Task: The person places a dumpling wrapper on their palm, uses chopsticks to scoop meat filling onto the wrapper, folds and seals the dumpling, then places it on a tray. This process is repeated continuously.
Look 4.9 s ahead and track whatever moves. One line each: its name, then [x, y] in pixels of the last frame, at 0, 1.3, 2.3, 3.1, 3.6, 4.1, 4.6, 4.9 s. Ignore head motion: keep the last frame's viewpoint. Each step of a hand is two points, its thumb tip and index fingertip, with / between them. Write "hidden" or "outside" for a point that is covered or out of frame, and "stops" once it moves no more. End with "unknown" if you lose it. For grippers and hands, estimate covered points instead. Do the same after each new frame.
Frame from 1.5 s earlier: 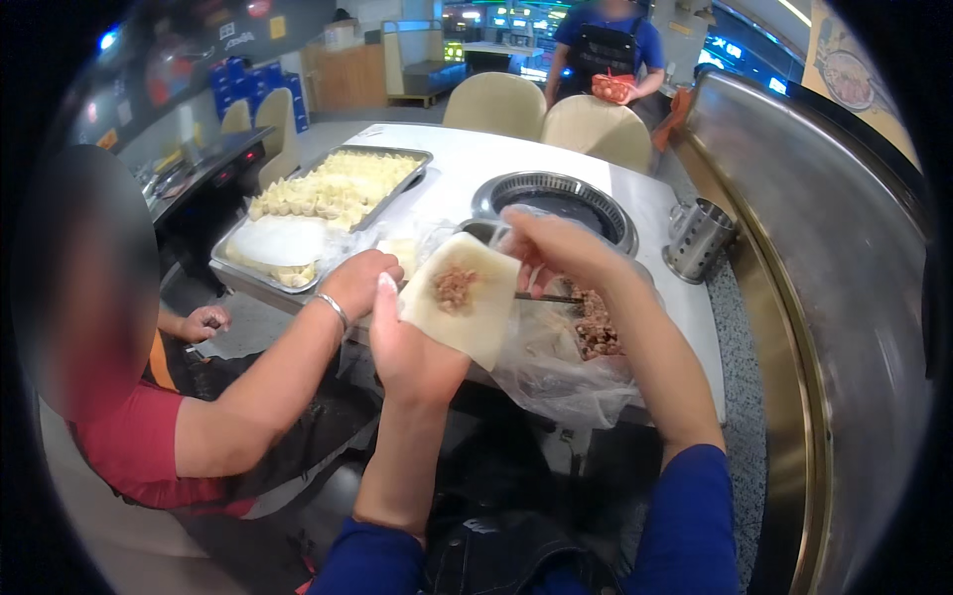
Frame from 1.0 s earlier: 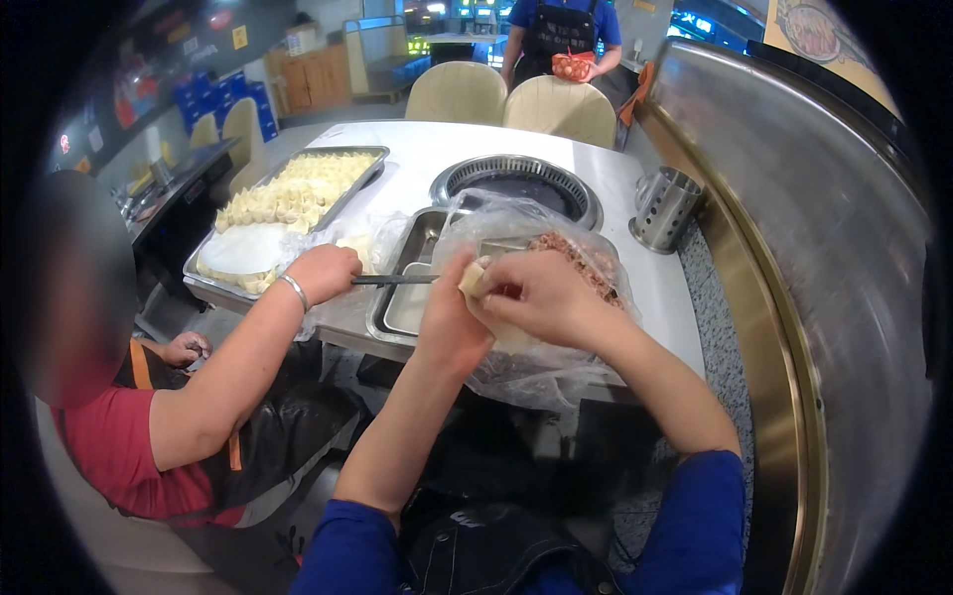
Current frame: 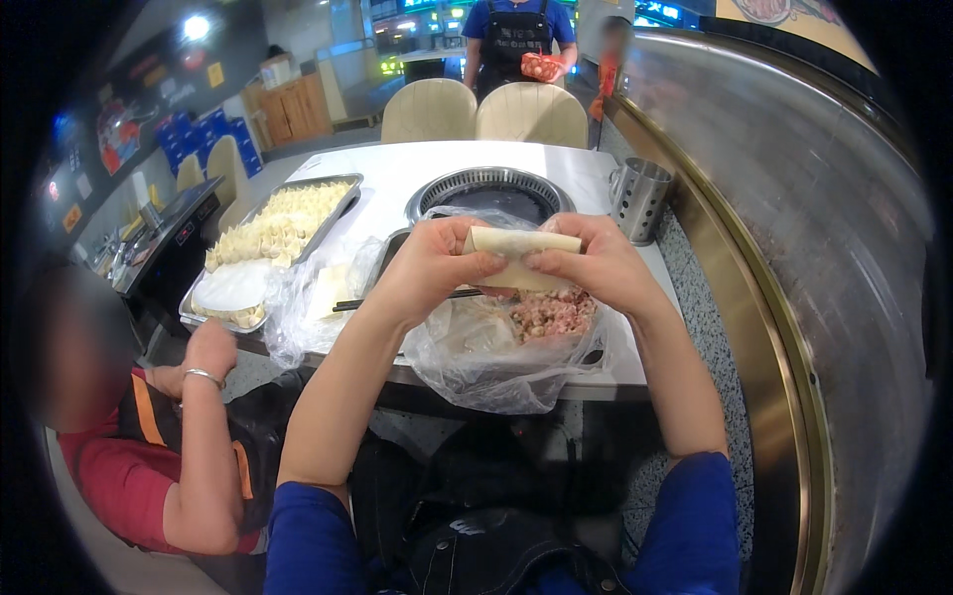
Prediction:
dumpling wrapper with meat filling: [521, 250] [562, 261] [569, 379] [575, 401] [563, 399] [571, 405] [574, 405] [578, 407]
left hand: [505, 260]/[509, 246] [543, 274]/[528, 228] [562, 356]/[591, 344] [559, 375]/[595, 364] [549, 378]/[577, 360] [561, 386]/[590, 371] [564, 386]/[594, 372] [567, 387]/[600, 376]
right hand: [533, 264]/[533, 257] [589, 267]/[568, 261] [679, 315]/[667, 314] [686, 320]/[674, 319] stops

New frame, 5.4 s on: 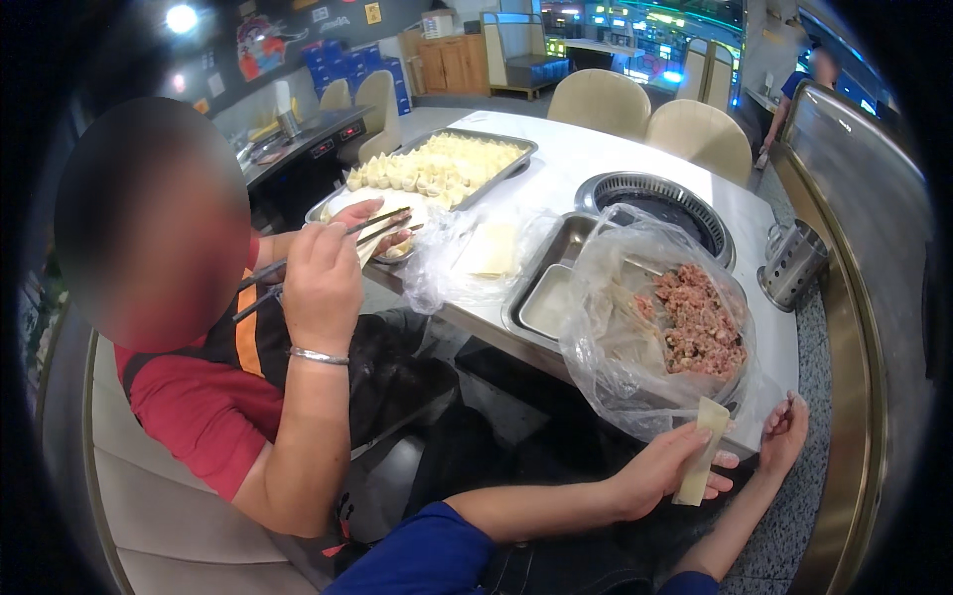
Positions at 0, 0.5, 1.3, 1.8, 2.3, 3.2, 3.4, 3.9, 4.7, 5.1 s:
dumpling wrapper with meat filling: [701, 451] [702, 453] [704, 457] [690, 459] [643, 435] [491, 342] [497, 341] [497, 342] [571, 375] [555, 351]
pair of black chopsticks: [323, 259] [323, 259] [323, 259] [323, 259] [559, 301] [636, 224] [654, 245] [703, 266] [690, 224] [624, 281]
left hand: [703, 429]/[728, 426] [704, 431]/[728, 428] [706, 435]/[730, 433] [690, 441]/[725, 434] [634, 408]/[677, 401] [463, 316]/[496, 301] [469, 316]/[501, 302] [471, 315]/[505, 301] [561, 347]/[593, 345] [548, 322]/[578, 316]

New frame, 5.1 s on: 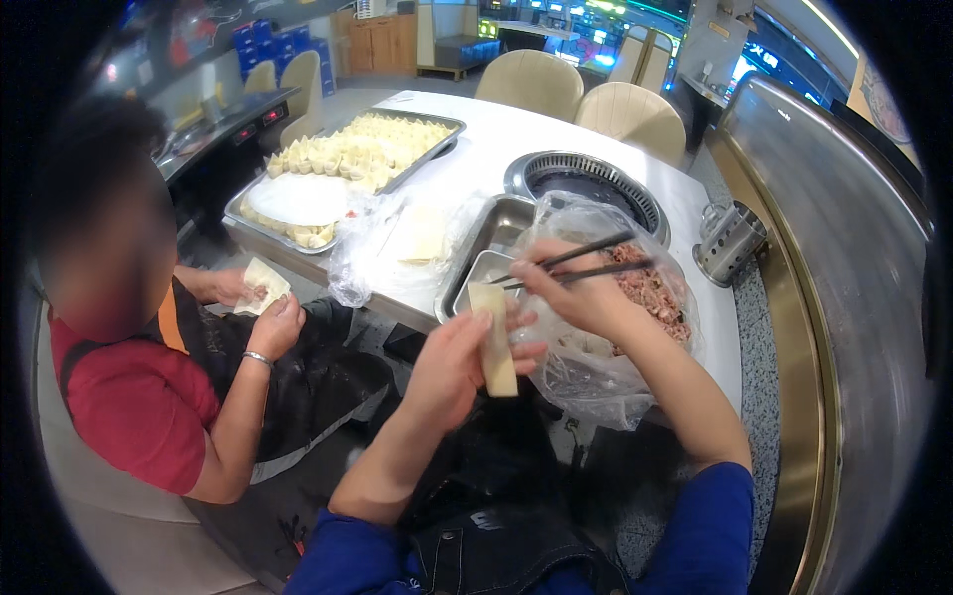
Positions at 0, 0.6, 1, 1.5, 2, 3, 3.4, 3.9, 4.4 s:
dumpling wrapper with meat filling: [493, 339] [515, 283] [456, 261] [476, 229] [457, 215] [507, 189] [548, 179] [565, 200] [588, 219]
pair of black chopsticks: [567, 265] [642, 245] [626, 235] [628, 234] [653, 214] [497, 256] stops
left hand: [484, 310]/[515, 301] [520, 253]/[540, 251] [444, 213]/[466, 213] [442, 191]/[470, 187] [418, 181]/[453, 171] [462, 168]/[484, 146] [510, 179]/[529, 164] [538, 194]/[548, 202] [544, 244]/[570, 234]
right hand: [529, 262]/[533, 264] [672, 224]/[645, 230] [604, 213]/[589, 232] [644, 194]/[622, 212] [634, 192]/[628, 213] [530, 207]/[530, 215] [578, 184]/[574, 179] [587, 201]/[587, 209] [590, 220]/[584, 221]

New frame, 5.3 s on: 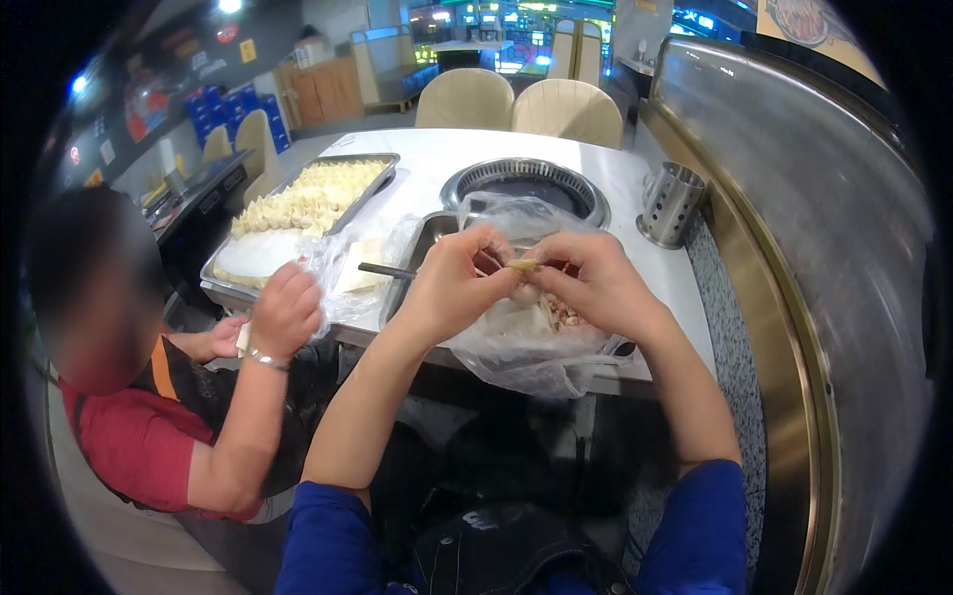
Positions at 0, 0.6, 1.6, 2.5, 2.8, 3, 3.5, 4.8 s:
dumpling wrapper with meat filling: [521, 268] [523, 276] [492, 237] [296, 244] [297, 242] stops
left hand: [519, 270]/[509, 266] [517, 269]/[517, 267] [480, 261]/[472, 227] [293, 244]/[294, 231] [302, 259]/[301, 254] [303, 268]/[302, 260] [292, 258]/[286, 252] [357, 323]/[346, 301]
right hand: [536, 274]/[534, 268] [545, 276]/[548, 276] [515, 232]/[513, 228] [659, 235]/[648, 229] [666, 246]/[656, 239] [674, 254]/[663, 248] [695, 269]/[683, 262] [353, 268]/[353, 264]

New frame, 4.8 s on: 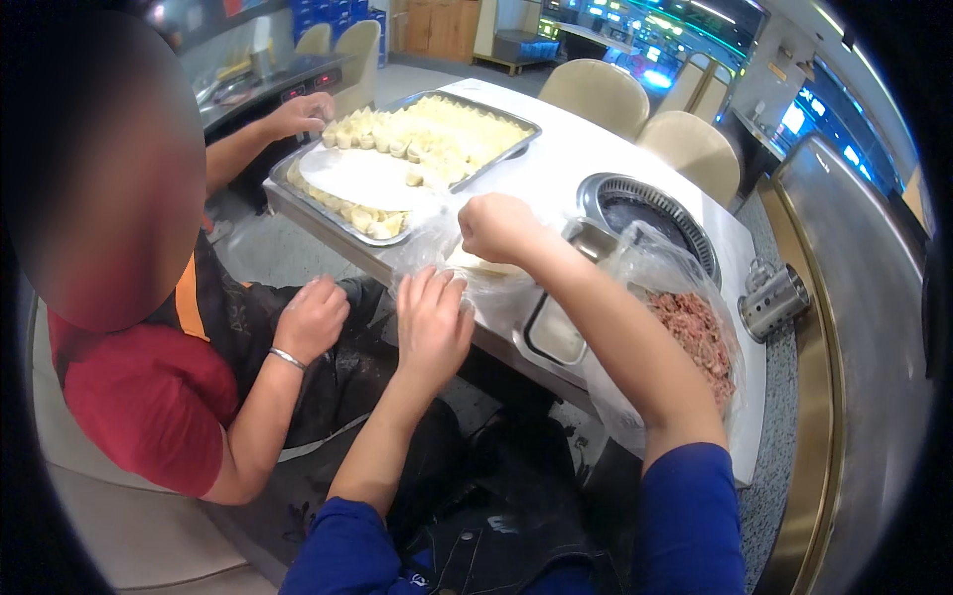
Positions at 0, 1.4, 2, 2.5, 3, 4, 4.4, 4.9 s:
pair of black chopsticks: hidden [702, 293] [728, 310] [787, 344] [784, 374] [775, 423] [729, 347] [622, 345]
square dumpling wrapper: [479, 259] [521, 281] [575, 313] [591, 313] [614, 324] [623, 351] [613, 362] [594, 399]
lump of minced meat filling: hidden hidden hidden [692, 308] [652, 319] [639, 337] [630, 350] [608, 390]
left hand: [466, 309]/[464, 282] [464, 257]/[518, 225] [532, 284]/[580, 265] [561, 282]/[607, 273] [581, 287]/[629, 282] [593, 310]/[645, 308] [581, 317]/[636, 311] [560, 357]/[606, 351]
right hand: [477, 241]/[475, 235] [684, 305]/[691, 304] [695, 306]/[691, 311] [755, 312]/[740, 315] [769, 353]/[751, 354] [742, 394]/[745, 389] [699, 330]/[705, 340] [620, 325]/[618, 319]

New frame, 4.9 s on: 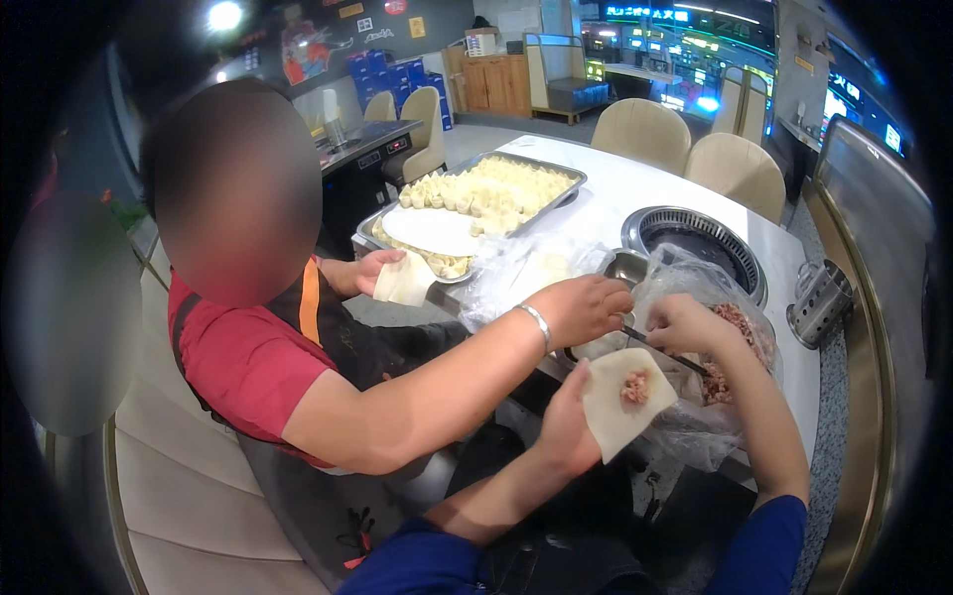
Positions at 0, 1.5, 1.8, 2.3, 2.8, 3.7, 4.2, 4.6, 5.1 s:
square dumpling wrapper: [625, 399] [731, 392] [765, 369] [822, 339] [836, 307] [834, 296] [778, 331] [775, 336] [730, 322]
left hand: [587, 358]/[633, 354] [733, 366]/[748, 353] [782, 355]/[785, 325] [829, 342]/[822, 315] [832, 319]/[827, 297] [840, 309]/[833, 292] [772, 321]/[792, 307] [777, 344]/[772, 309] [745, 311]/[750, 283]
right hand: [655, 335]/[654, 332] [750, 402]/[752, 394] [778, 383]/[779, 376] [833, 357]/[828, 338] [840, 334]/[828, 313] [838, 317]/[825, 300] [807, 340]/[788, 323] [797, 349]/[785, 340] [764, 337]/[755, 338]

